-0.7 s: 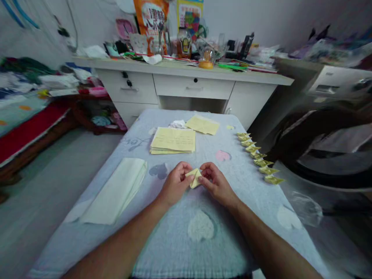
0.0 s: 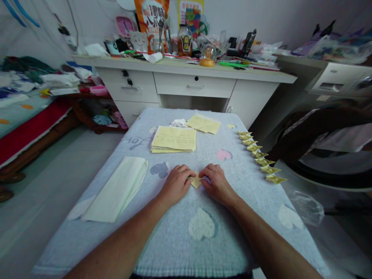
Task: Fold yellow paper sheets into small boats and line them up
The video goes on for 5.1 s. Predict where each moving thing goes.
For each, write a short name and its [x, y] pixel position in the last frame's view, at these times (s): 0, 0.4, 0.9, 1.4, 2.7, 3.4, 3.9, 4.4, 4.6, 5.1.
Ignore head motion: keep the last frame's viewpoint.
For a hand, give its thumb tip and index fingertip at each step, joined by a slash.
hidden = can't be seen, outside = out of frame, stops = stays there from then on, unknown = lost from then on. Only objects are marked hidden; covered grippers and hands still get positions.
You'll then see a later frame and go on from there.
left hand: [191, 179]/[196, 178] [192, 187]/[196, 179] [192, 179]/[194, 182] [192, 181]/[194, 183] [189, 177]/[191, 180] [190, 176]/[188, 178] [187, 175]/[186, 175] [194, 176]/[200, 174] stops

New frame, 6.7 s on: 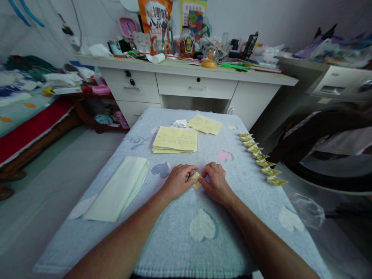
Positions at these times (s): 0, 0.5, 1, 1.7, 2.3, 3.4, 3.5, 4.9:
left hand: [194, 179]/[199, 172] [196, 178]/[194, 179] [197, 176]/[193, 174] [190, 182]/[194, 184] [192, 182]/[194, 186] [193, 184]/[193, 188] [195, 183]/[193, 187] [191, 179]/[189, 182]
right hand: [200, 178]/[202, 177] [202, 174]/[201, 180] [197, 181]/[200, 177] [204, 184]/[199, 183] [202, 183]/[201, 184] [199, 184]/[197, 185] [199, 183]/[196, 185] [201, 178]/[203, 181]

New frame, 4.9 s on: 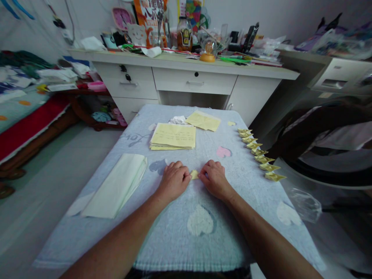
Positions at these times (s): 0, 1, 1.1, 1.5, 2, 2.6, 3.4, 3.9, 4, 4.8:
left hand: [189, 176]/[188, 179] [189, 175]/[196, 172] [192, 174]/[197, 173] [192, 174]/[196, 173] [193, 175]/[196, 173] [193, 175]/[196, 173] [190, 177]/[188, 173] [188, 177]/[189, 173] [189, 178]/[189, 173] [194, 177]/[193, 180]

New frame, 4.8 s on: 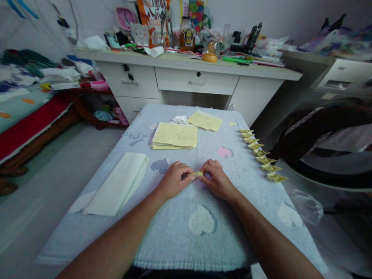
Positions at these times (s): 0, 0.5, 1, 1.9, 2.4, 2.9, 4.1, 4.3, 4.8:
left hand: [196, 176]/[194, 179] [196, 175]/[196, 178] [195, 176]/[193, 181] [193, 175]/[191, 179] [197, 177]/[201, 172] [199, 178]/[199, 169] [197, 174]/[193, 161] [199, 176]/[195, 168] [200, 178]/[194, 175]
right hand: [198, 176]/[200, 177] [197, 175]/[201, 180] [197, 174]/[200, 182] [201, 173]/[202, 178] [201, 174]/[203, 167] [199, 174]/[198, 168] [202, 173]/[200, 164] [198, 175]/[195, 172] [197, 173]/[197, 178]

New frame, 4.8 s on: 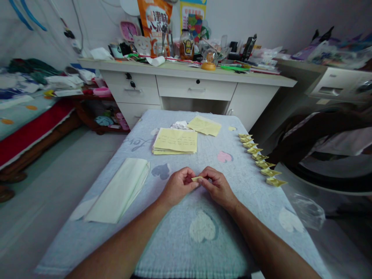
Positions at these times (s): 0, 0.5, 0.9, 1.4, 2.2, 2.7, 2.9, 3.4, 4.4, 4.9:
left hand: [200, 183]/[194, 181] [200, 183]/[195, 182] [195, 176]/[194, 175] [194, 184]/[200, 177] [194, 186]/[196, 185] [193, 183]/[193, 186] [193, 183]/[193, 186] stops
right hand: [198, 179]/[198, 184] [198, 177]/[199, 183] [199, 184]/[198, 173] [205, 184]/[199, 178] [199, 187]/[195, 183] [199, 184]/[197, 186] [199, 184]/[198, 185] [199, 183]/[198, 184] [199, 180]/[200, 182] [199, 179]/[201, 181]

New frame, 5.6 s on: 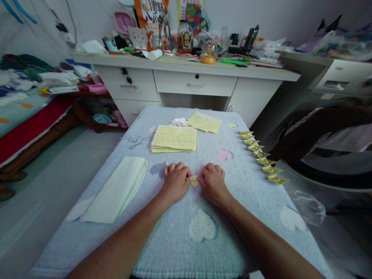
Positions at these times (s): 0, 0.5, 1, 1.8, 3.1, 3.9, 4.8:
left hand: [191, 178]/[190, 178] [191, 179]/[191, 178] [196, 181]/[196, 175] [196, 179]/[195, 181] [197, 179]/[198, 175] [195, 179]/[198, 181] [194, 180]/[196, 185]

